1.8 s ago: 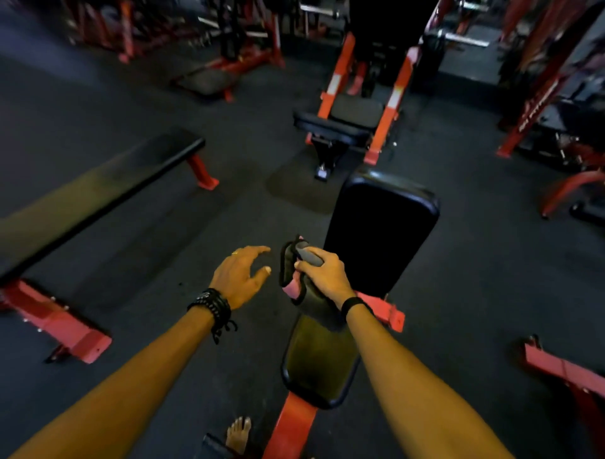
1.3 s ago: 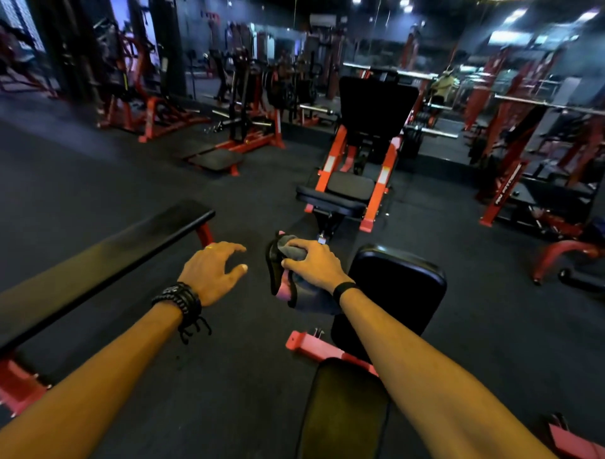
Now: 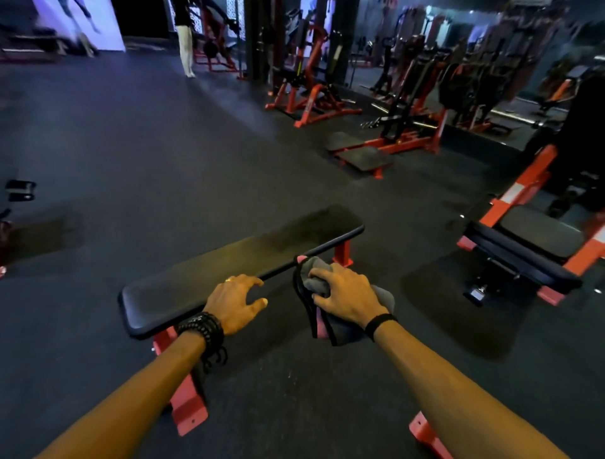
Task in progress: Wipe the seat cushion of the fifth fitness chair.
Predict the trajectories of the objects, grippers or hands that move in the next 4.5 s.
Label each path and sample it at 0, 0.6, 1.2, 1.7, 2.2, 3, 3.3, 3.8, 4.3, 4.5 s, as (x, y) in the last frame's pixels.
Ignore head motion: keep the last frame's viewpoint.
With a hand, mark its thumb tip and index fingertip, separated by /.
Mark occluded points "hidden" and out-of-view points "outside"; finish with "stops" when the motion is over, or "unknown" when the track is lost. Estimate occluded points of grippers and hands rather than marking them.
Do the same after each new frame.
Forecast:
gray and pink towel: (338, 301) (377, 218) (393, 184) (367, 171) (342, 167) (349, 167) (356, 169) (350, 196) (353, 221) (356, 228)
left hand: (266, 298)/(261, 281) (335, 215)/(329, 210) (358, 188)/(351, 188) (348, 189)/(338, 193) (339, 188)/(331, 194) (373, 176)/(375, 186) (374, 180)/(377, 190) (370, 196)/(375, 206) (361, 209)/(368, 218) (365, 213)/(371, 220)
right hand: (313, 295)/(310, 274) (362, 214)/(359, 205) (383, 182)/(379, 177) (360, 173)/(351, 170) (341, 171)/(331, 173) (357, 168)/(355, 175) (365, 171)/(365, 179) (355, 195)/(360, 204) (360, 214)/(367, 225) (367, 219)/(367, 228)

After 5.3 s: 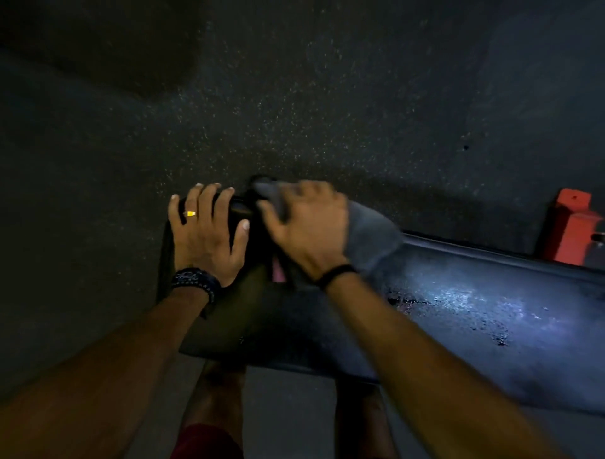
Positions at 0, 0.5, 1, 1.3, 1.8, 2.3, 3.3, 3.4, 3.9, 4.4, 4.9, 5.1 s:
gray and pink towel: (323, 233) (493, 265) (370, 247) (465, 262) (310, 234) (184, 246) (291, 354) (224, 337) (317, 231) (330, 242) (466, 298) (356, 350)
left hand: (242, 218)/(223, 195) (239, 216)/(223, 192) (240, 217)/(223, 193) (237, 217)/(222, 192) (236, 218)/(217, 180) (58, 257)/(46, 232) (97, 228)/(95, 191) (110, 231)/(107, 195) (163, 215)/(170, 182) (226, 204)/(234, 181) (364, 250)/(367, 216) (364, 249)/(365, 214)
right hand: (267, 202)/(281, 188) (465, 223)/(472, 229) (335, 231)/(345, 213) (441, 236)/(474, 226) (265, 221)/(298, 197) (132, 290)/(153, 257) (281, 377)/(263, 367) (201, 363)/(198, 353) (281, 213)/(312, 202) (298, 239)/(323, 215) (442, 276)/(472, 274) (330, 356)/(349, 334)

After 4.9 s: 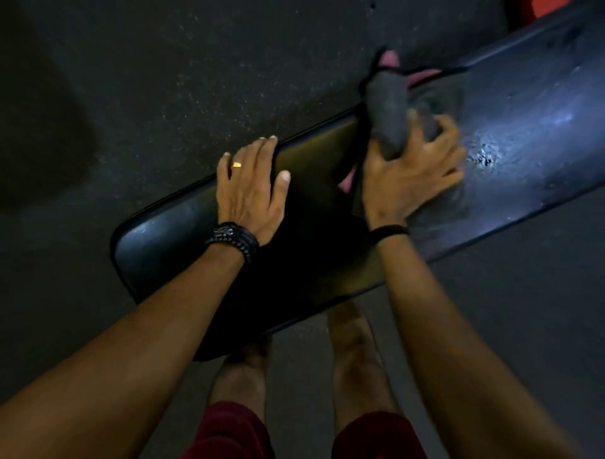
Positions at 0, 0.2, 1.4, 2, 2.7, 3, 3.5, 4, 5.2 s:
gray and pink towel: (411, 144) (343, 263) (312, 309) (403, 265) (599, 96) (465, 197) (540, 123) (574, 10) outside
left hand: (281, 171)/(269, 139) (282, 170)/(267, 139) (281, 172)/(267, 140) (380, 150)/(383, 105) (386, 158)/(396, 112) (385, 162)/(391, 114) (385, 164)/(396, 115) (382, 167)/(396, 115) (389, 162)/(400, 118)
right hand: (375, 141)/(403, 116) (324, 284)/(324, 254) (312, 292)/(357, 304) (391, 258)/(431, 243) (589, 77)/outside (447, 207)/(459, 166) (523, 121)/(538, 85) outside outside

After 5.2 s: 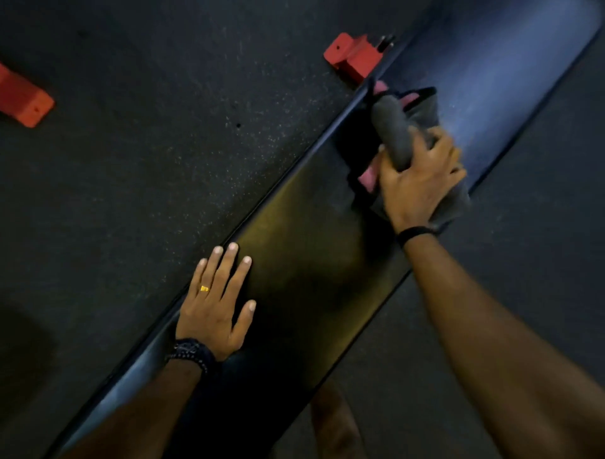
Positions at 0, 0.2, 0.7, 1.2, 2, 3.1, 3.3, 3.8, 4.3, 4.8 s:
gray and pink towel: (412, 156) (342, 299) (460, 182) (509, 121) (442, 159) (374, 92) (379, 87) (350, 95) (387, 116) (453, 94)
left hand: (252, 297)/(246, 255) (257, 296)/(259, 248) (352, 196)/(358, 152) (353, 195)/(356, 153) (351, 198)/(354, 151) (351, 202)/(352, 160) (351, 204)/(353, 161) (350, 203)/(353, 160) (354, 200)/(353, 158) (354, 199)/(356, 156)
right hand: (383, 154)/(405, 133) (314, 320)/(327, 287) (440, 186)/(477, 165) (515, 104)/(542, 106) (419, 167)/(432, 144) (355, 108)/(357, 82) (362, 99)/(359, 67) (329, 111)/(322, 89) (367, 135)/(376, 96) (434, 109)/(445, 77)

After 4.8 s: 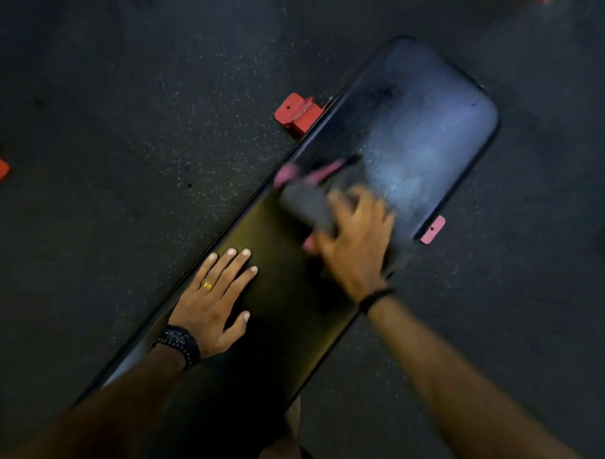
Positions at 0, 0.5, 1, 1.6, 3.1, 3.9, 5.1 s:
gray and pink towel: (340, 214) (441, 156) (484, 134) (484, 118) (396, 74) (479, 120) (399, 43)
left hand: (247, 313)/(253, 267) (335, 192)/(335, 153) (358, 185)/(350, 149) (355, 188)/(350, 149) stops
right hand: (320, 229)/(334, 195) (422, 167)/(444, 143) (494, 114)/(517, 123) (491, 93)/(517, 101) (386, 80)/(384, 52) (476, 117)/(495, 106) (359, 35)/(377, 25)

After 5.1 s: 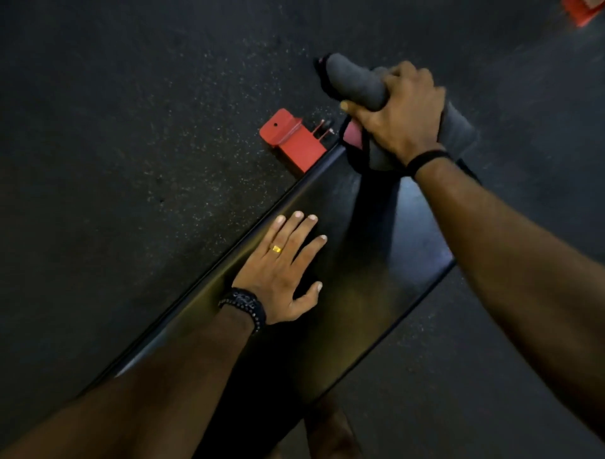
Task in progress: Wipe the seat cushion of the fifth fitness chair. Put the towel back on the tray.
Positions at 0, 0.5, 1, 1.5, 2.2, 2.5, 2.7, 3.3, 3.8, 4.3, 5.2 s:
gray and pink towel: (392, 115) (278, 201) (143, 403) (211, 389) hidden hidden hidden hidden hidden hidden hidden
left hand: (316, 280)/(318, 231) (298, 297)/(286, 261) outside/(29, 427) (111, 457)/(123, 448) unknown
right hand: (344, 103)/(371, 85) (222, 231)/(247, 197) (141, 450)/(115, 423) (207, 419)/(210, 369) unknown

